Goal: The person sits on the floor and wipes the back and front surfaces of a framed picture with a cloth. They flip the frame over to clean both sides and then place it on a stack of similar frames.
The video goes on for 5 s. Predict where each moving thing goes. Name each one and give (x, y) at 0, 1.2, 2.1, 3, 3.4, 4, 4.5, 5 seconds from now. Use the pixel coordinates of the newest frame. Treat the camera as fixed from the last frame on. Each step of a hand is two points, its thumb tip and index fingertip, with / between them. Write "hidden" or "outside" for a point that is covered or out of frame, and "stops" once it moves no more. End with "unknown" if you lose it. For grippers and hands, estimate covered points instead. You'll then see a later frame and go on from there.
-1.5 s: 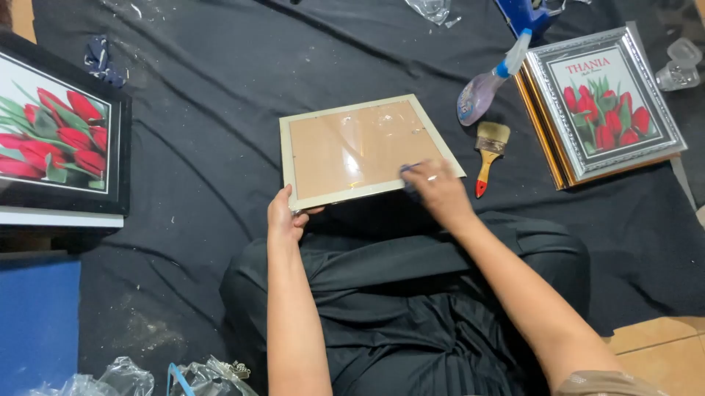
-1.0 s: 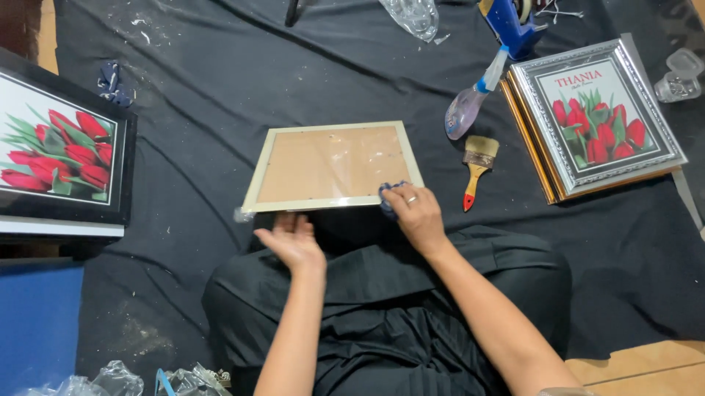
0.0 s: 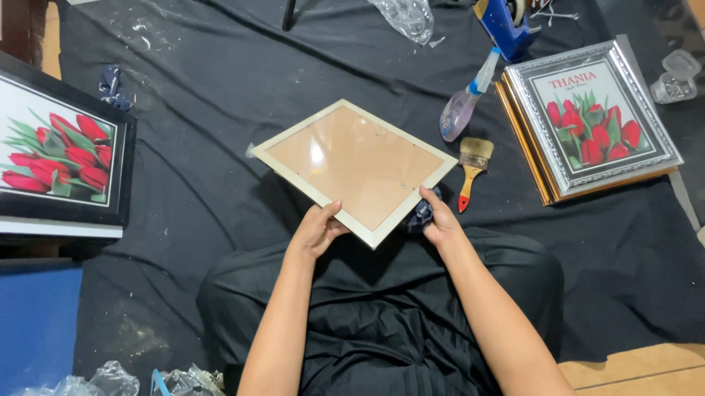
cream picture frame with brown backing: (352, 166) (342, 157) (339, 158) (336, 158) (336, 159) (334, 158) (332, 159) (313, 164)
dark blue wiping cloth: (421, 211) (395, 192) (321, 213) (386, 178) (313, 206) (357, 189) (389, 182) (380, 196)
left hand: (343, 199)/(346, 200) (303, 208)/(315, 218) (301, 212)/(311, 222) (298, 206)/(307, 216) (295, 210)/(304, 217) (291, 206)/(304, 212) (287, 207)/(299, 215) (279, 215)/(310, 217)
right hand: (418, 184)/(414, 185) (360, 188)/(359, 183) (316, 224)/(309, 211) (387, 192)/(382, 181) (298, 232)/(296, 213) (363, 209)/(350, 199) (398, 200)/(382, 185) (389, 208)/(374, 197)

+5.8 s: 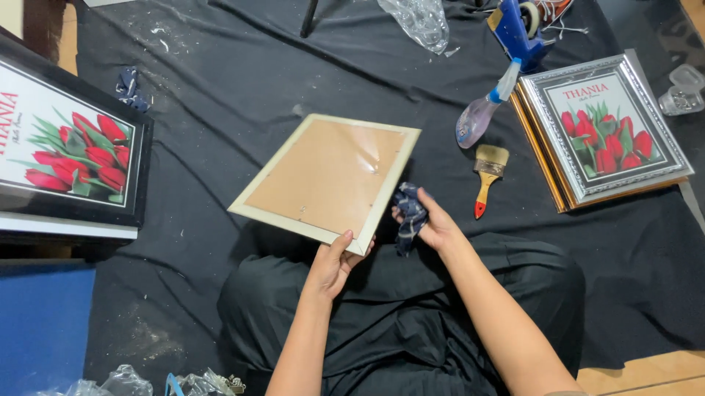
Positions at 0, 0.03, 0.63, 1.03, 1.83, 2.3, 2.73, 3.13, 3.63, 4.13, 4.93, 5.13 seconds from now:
cream picture frame with brown backing: (332, 174) (335, 174) (378, 161) (375, 164) (370, 166) (373, 166) (370, 166) (371, 167) (368, 168) (340, 170) (347, 170) (366, 163)
dark blue wiping cloth: (409, 217) (410, 214) (430, 202) (418, 216) (445, 171) (353, 215) (319, 222) (420, 186) (435, 183) (405, 205) (452, 206) (464, 203)
left hand: (355, 231)/(354, 222) (354, 233)/(355, 224) (340, 200)/(349, 207) (304, 199)/(321, 206) (310, 200)/(326, 212) (310, 201)/(324, 213) (304, 201)/(317, 212) (306, 202)/(317, 214) (297, 198)/(310, 215) (334, 213)/(346, 213) (377, 224)/(372, 212) (369, 219)/(369, 211)
right hand: (418, 186)/(406, 189) (421, 181)/(406, 185) (427, 174)/(435, 175) (400, 198)/(407, 203) (445, 171)/(452, 164) (350, 222)/(345, 205) (319, 238)/(308, 223) (425, 197)/(416, 179) (446, 190)/(428, 176) (419, 208)/(403, 199) (458, 188)/(457, 188) (478, 187)/(480, 182)

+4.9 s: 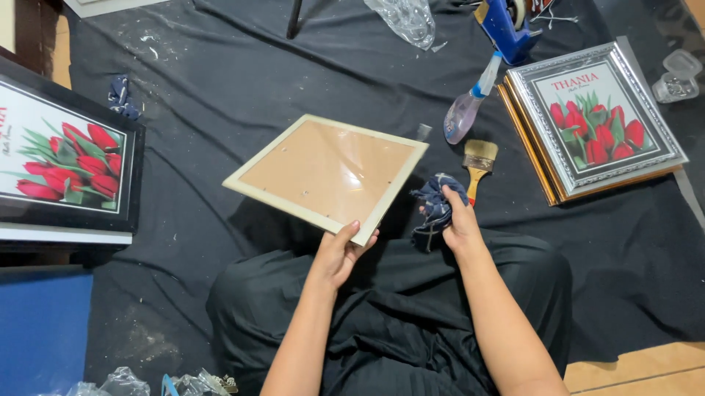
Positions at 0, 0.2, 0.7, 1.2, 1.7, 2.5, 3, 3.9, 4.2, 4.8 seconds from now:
cream picture frame with brown backing: (329, 172) (348, 164) (347, 164) (344, 166) (349, 166) (352, 169) (371, 172) (356, 181) (359, 180) (347, 186)
dark blue wiping cloth: (437, 204) (449, 201) (400, 179) (434, 169) (380, 196) (429, 187) (423, 214) (436, 181) (437, 168) (360, 203)
left hand: (360, 224)/(357, 213) (352, 219)/(353, 211) (309, 201)/(336, 212) (306, 200)/(337, 210) (314, 202)/(338, 206) (313, 205)/(339, 208) (313, 204)/(338, 211) (285, 212)/(289, 212) (298, 216)/(298, 213) (298, 187)/(299, 186)
right hand: (442, 186)/(442, 186) (462, 183)/(465, 179) (394, 175)/(400, 170) (429, 169)/(435, 163) (375, 201)/(375, 189) (428, 200)/(426, 186) (401, 193)/(414, 189) (415, 180)/(430, 180) (428, 169)/(441, 171) (362, 216)/(358, 204)

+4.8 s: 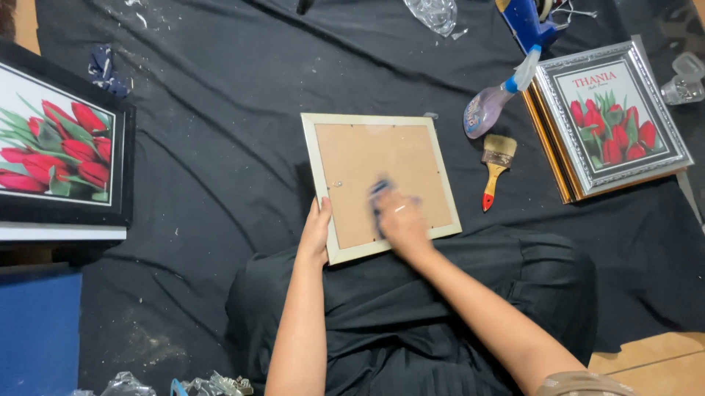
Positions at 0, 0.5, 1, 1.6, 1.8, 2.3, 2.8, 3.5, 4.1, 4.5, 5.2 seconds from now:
cream picture frame with brown backing: (381, 183) (379, 181) (377, 178) (375, 174) (373, 173) (370, 169) (368, 166) (371, 168) (373, 176) (373, 180) (368, 178)
dark blue wiping cloth: (381, 198) (346, 222) (361, 192) (361, 160) (348, 147) (334, 148) (398, 130) (378, 149) (380, 190) (433, 197) (396, 207)
left hand: (333, 183)/(324, 180) (316, 192)/(319, 185) (317, 189)/(314, 174) (321, 187)/(314, 172) (322, 188)/(314, 173) (321, 186)/(313, 172) (320, 181)/(313, 167) (316, 180)/(315, 167) (314, 188)/(316, 173) stops
right hand: (383, 211)/(379, 198) (332, 237)/(328, 216) (342, 197)/(343, 180) (347, 167)/(345, 149) (352, 164)/(343, 147) (323, 164)/(314, 144) (384, 132)/(388, 120) (371, 161)/(368, 149) (378, 202)/(371, 187) (425, 214)/(428, 199) (395, 225)/(389, 211)

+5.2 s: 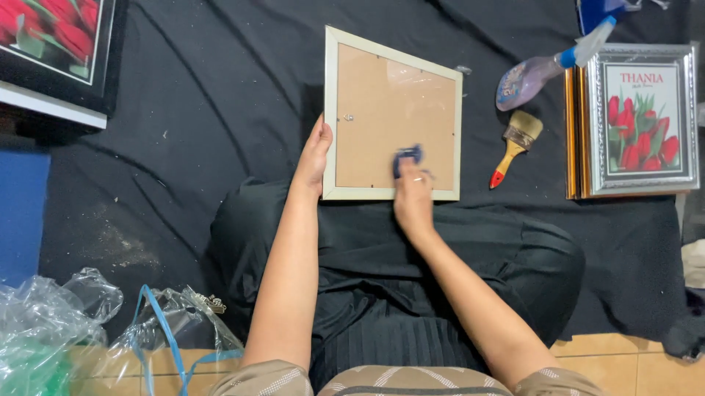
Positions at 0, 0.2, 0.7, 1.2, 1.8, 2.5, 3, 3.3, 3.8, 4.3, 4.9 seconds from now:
dark blue wiping cloth: (409, 161) (343, 137) (347, 93) (373, 40) (383, 83) (402, 116) (417, 155) (433, 89) (440, 163) (455, 79) (361, 146)
right hand: (402, 180)/(400, 163) (343, 165)/(332, 145) (345, 123)/(333, 102) (377, 56)/(373, 33) (381, 106)/(376, 83) (404, 139)/(398, 116) (413, 188)/(408, 158) (429, 110)/(430, 84) (430, 188)/(434, 163) (444, 99)/(450, 78) (352, 171)/(345, 152)

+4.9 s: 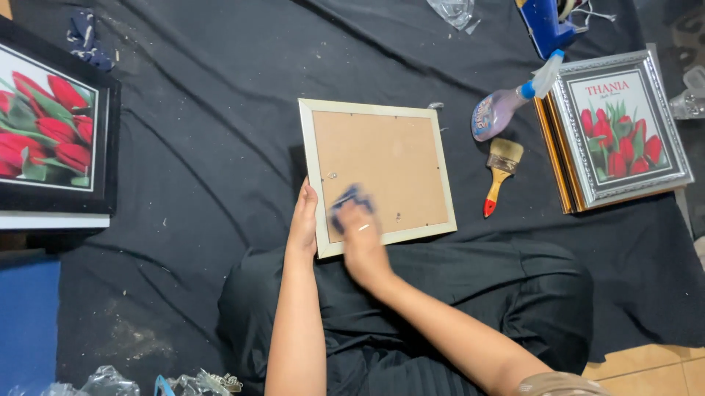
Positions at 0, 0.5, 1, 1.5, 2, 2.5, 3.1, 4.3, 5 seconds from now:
cream picture frame with brown backing: (379, 174) (383, 179) (380, 173) (384, 179) (376, 177) (390, 160) (402, 154) (406, 155) (394, 157)
dark blue wiping cloth: (351, 206) (421, 172) (424, 125) (352, 202) (360, 198) (360, 198) (360, 198) (329, 190) (351, 164)
left hand: (310, 182)/(314, 168) (323, 184)/(320, 164) (323, 182)/(316, 163) (324, 183)/(311, 172) (315, 197)/(305, 192) (316, 177)/(306, 172) (328, 177)/(316, 169) (342, 196)/(327, 189) (350, 179)/(347, 166)
right hand: (347, 228)/(338, 211) (412, 181)/(413, 170) (421, 133)/(424, 119) (355, 224)/(347, 202) (450, 183)/(452, 182) (467, 161)/(463, 167) (479, 164)/(482, 165) (488, 159)/(474, 147) (488, 155)/(467, 151)

